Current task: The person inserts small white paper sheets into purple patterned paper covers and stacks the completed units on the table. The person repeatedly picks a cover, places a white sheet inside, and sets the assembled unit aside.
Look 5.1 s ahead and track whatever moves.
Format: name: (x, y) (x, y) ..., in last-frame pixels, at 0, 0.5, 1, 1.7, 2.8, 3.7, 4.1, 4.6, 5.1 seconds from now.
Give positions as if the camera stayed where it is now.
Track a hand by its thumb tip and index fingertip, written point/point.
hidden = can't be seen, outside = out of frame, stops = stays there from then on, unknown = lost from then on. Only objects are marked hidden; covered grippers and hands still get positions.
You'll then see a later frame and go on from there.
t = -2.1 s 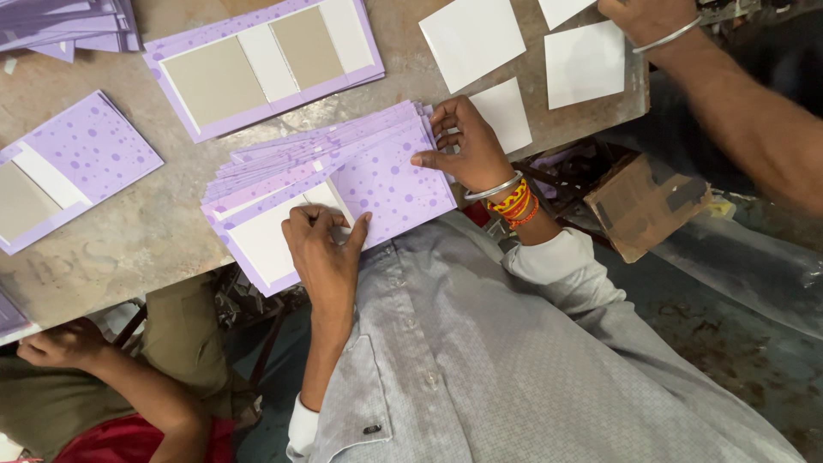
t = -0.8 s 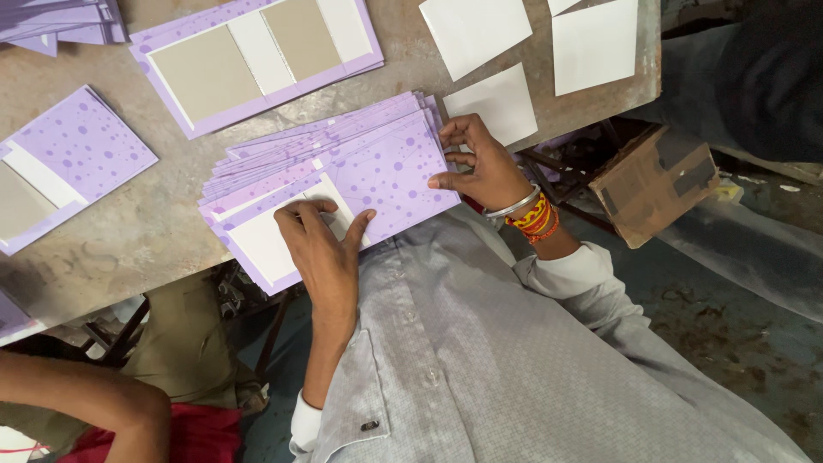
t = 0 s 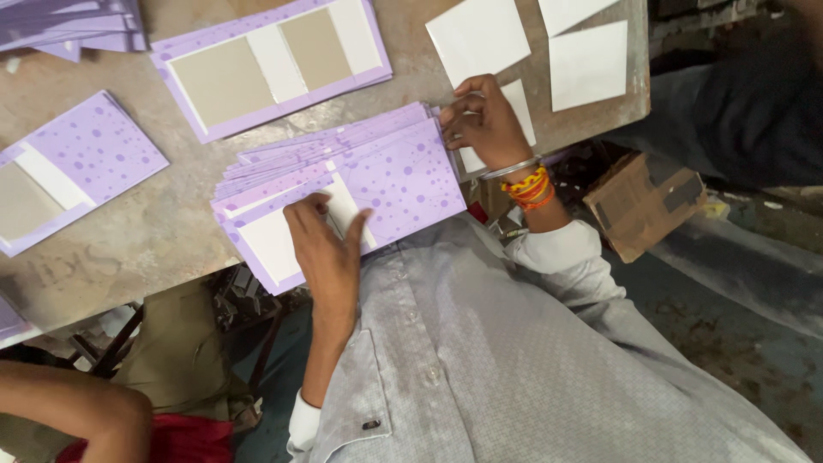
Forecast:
purple cover with two separated grey panels: (273, 64) (273, 64) (269, 59) (277, 51) (340, 209) (320, 196) (308, 222) (312, 231) (328, 217)
purple dotted sheet with white back: hidden hidden hidden hidden hidden outside (395, 56) (389, 186) (390, 180)
left hand: (364, 211)/(320, 194) (195, 141)/(140, 126) (218, 123)/(148, 91) (201, 110)/(156, 91) (270, 281)/(204, 242) (234, 256)/(192, 245) (355, 227)/(283, 154) (369, 208)/(354, 203) (365, 207)/(343, 207)
right hand: (443, 125)/(456, 91) (419, 52)/(431, 10) (369, 57)/(371, 17) (369, 29)/outside (436, 194)/(470, 137) outside (461, 31)/(467, 7) (432, 149)/(444, 142) (424, 152)/(436, 145)

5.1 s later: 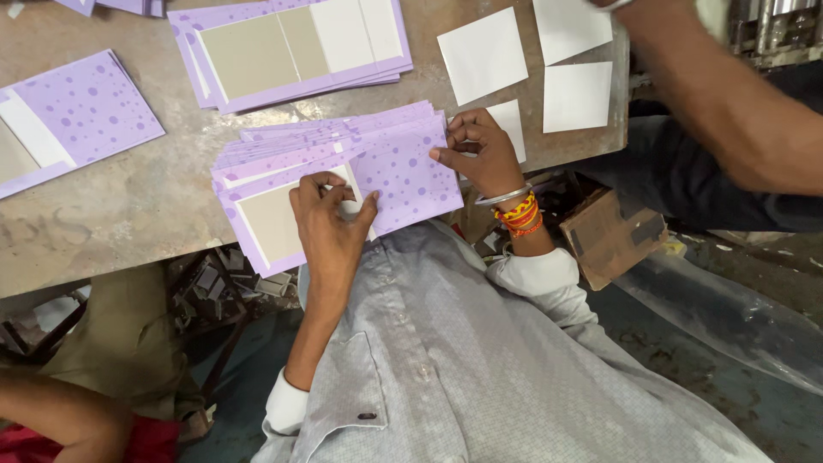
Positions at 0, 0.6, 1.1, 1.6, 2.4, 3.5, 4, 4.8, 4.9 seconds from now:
purple cover with two separated grey panels: (341, 206) (347, 204) (348, 204) (352, 202) (358, 204) (342, 200) (342, 200) hidden hidden
purple cover with two adjoining grey panels: (302, 45) (302, 45) (302, 45) (302, 45) (302, 45) (303, 35) outside (379, 191) (382, 192)
left hand: (376, 201)/(353, 199) (375, 201)/(353, 199) (374, 198)/(352, 199) (378, 197)/(352, 200) (388, 199)/(337, 180) (217, 158)/(175, 143) (204, 162)/(149, 147) (316, 254)/(227, 208) (322, 260)/(235, 213)
right hand: (434, 156)/(446, 150) (432, 157)/(456, 136) (432, 154)/(458, 131) (436, 156)/(462, 127) (440, 152)/(462, 90) (388, 28)/outside outside (482, 176)/(520, 122) (485, 173)/(517, 126)

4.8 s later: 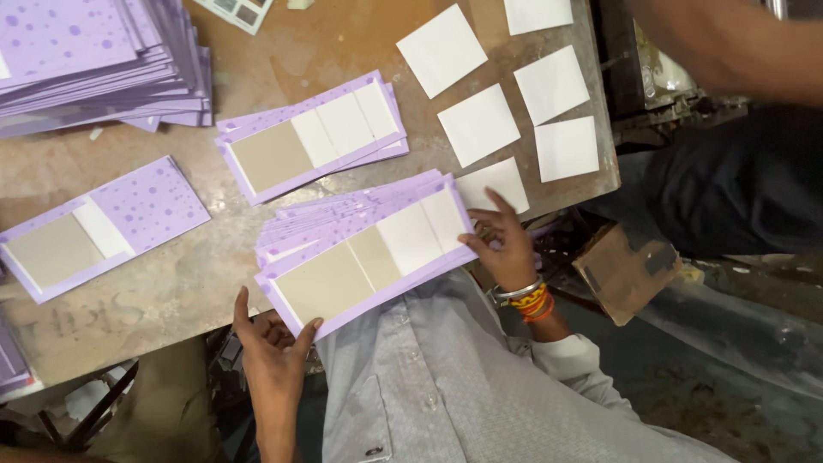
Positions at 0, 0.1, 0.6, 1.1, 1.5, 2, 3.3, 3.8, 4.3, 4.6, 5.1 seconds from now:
purple cover with two adjoining grey panels: (368, 260) (372, 260) (372, 259) (355, 259) (352, 271) (361, 287) (360, 280) (362, 278) stops
purple dotted sheet with white back: (538, 13) (538, 13) (538, 13) outside (546, 60) (421, 255) (412, 249) stops
left hand: (315, 322)/(236, 288) (321, 328)/(243, 292) (300, 316)/(224, 294) (303, 304)/(235, 290) (353, 280)/(303, 243) (389, 270)/(383, 260) (374, 273)/(359, 276) (375, 272)/(359, 275) (377, 271)/(356, 274) stops
right hand: (462, 237)/(488, 187) (465, 234)/(486, 191) (572, 83)/(553, 41) (576, 12)/outside (545, 51)/(556, 40) (447, 208)/(453, 204) (425, 221)/(446, 201) (426, 221)/(447, 196) (436, 209)/(451, 186) (448, 236)/(458, 198) (447, 224)/(460, 176)

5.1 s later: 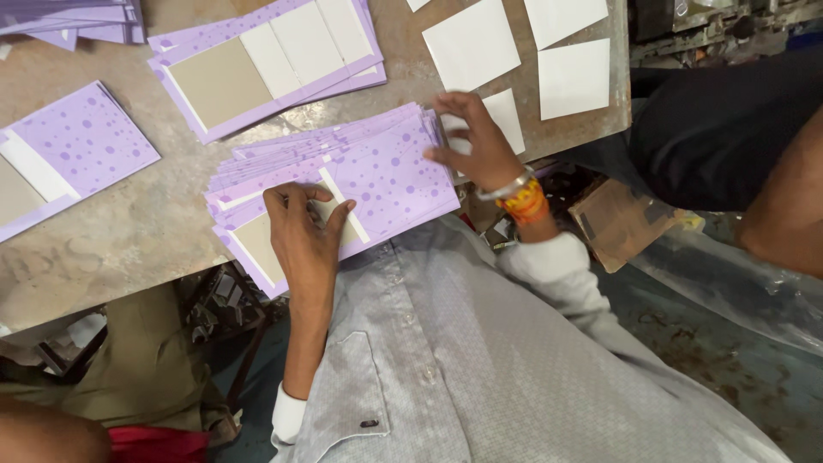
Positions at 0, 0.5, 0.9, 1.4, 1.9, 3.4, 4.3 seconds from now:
purple cover with one grey panel: (270, 64) (270, 64) (284, 73) (286, 29) (354, 208) (348, 232) (350, 259)
purple dotted sheet with white back: hidden hidden outside outside outside outside (359, 177)
left hand: (354, 207)/(323, 201) (328, 207)/(303, 200) (228, 186)/(197, 181) (216, 181)/(138, 165) (293, 284)/(209, 249) (367, 225)/(305, 169) (339, 235)/(332, 211)
right hand: (430, 155)/(447, 99) (418, 78)/(429, 39) (374, 57)/(391, 8) (432, 36)/outside (463, 187)/(490, 128) outside (399, 183)/(388, 149)

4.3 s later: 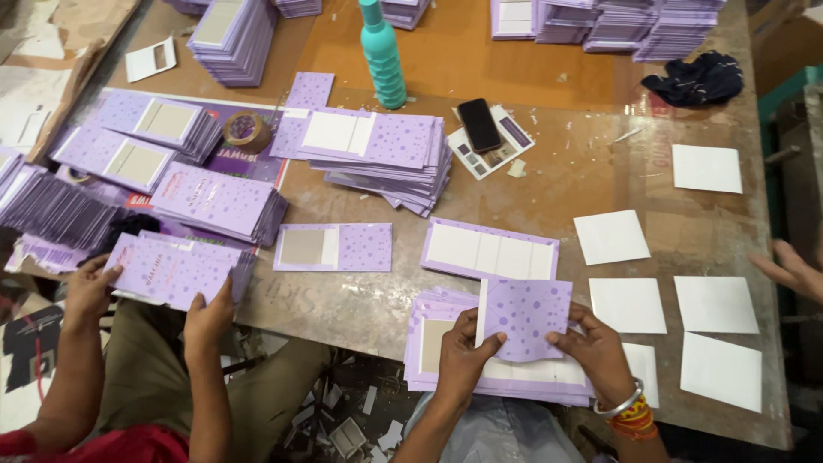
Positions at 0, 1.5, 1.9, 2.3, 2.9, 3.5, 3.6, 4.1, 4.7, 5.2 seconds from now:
purple cover with one grey panel: (502, 360) (495, 345) stops
purple dotted sheet with white back: (525, 319) (541, 352) (542, 352) (541, 353) (541, 353) (542, 351) (543, 351) (544, 351) (543, 353) (551, 350)
left hand: (504, 338)/(506, 322) (515, 361)/(499, 355) (516, 364)/(498, 356) (515, 363)/(498, 355) (515, 364)/(497, 357) (514, 365)/(495, 348) (514, 366)/(493, 343) (515, 366)/(492, 335) stops
right hand: (552, 337)/(553, 312) (568, 365)/(591, 368) (567, 367)/(589, 370) (566, 367)/(592, 361) (566, 366)/(593, 357) (572, 367)/(593, 349) (577, 359)/(595, 340) (580, 339)/(602, 321) (586, 336)/(603, 323) (600, 422)/(613, 381)

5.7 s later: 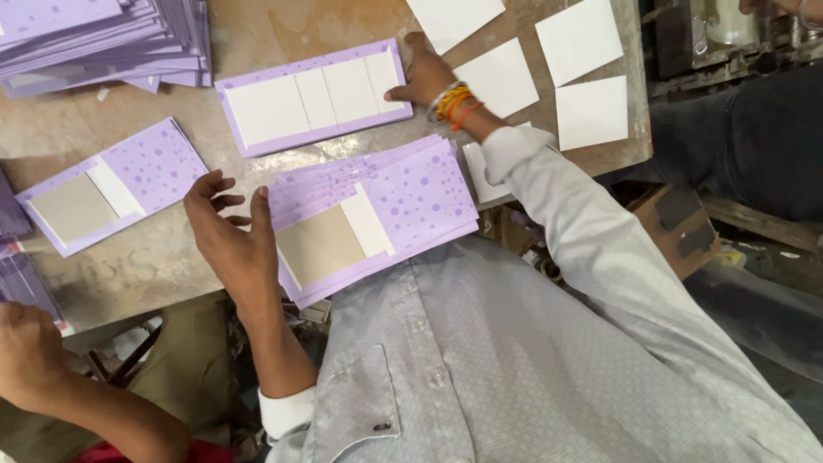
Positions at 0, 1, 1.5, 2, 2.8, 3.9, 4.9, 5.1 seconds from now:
purple cover with all-white panels: (315, 98) (334, 86) (333, 54) (356, 232) (368, 231) (366, 246) (363, 239) (363, 239)
purple dotted sheet with white back: (579, 41) (579, 41) (579, 41) (579, 41) (579, 41) (423, 218) (420, 204) (421, 203)
left hand: (265, 196)/(223, 179) (268, 207)/(227, 191) (254, 200)/(192, 188) (288, 272)/(211, 247) (298, 264)/(232, 247) (402, 249)/(384, 226) (393, 232)/(372, 234) (392, 232)/(370, 233)
right hand: (391, 95)/(412, 35) (414, 86)/(432, 39) (439, 34)/outside (482, 196)/(502, 145) (649, 60)/(620, 16) (456, 195)/(470, 188) (443, 188)/(465, 171) (441, 188)/(463, 166)

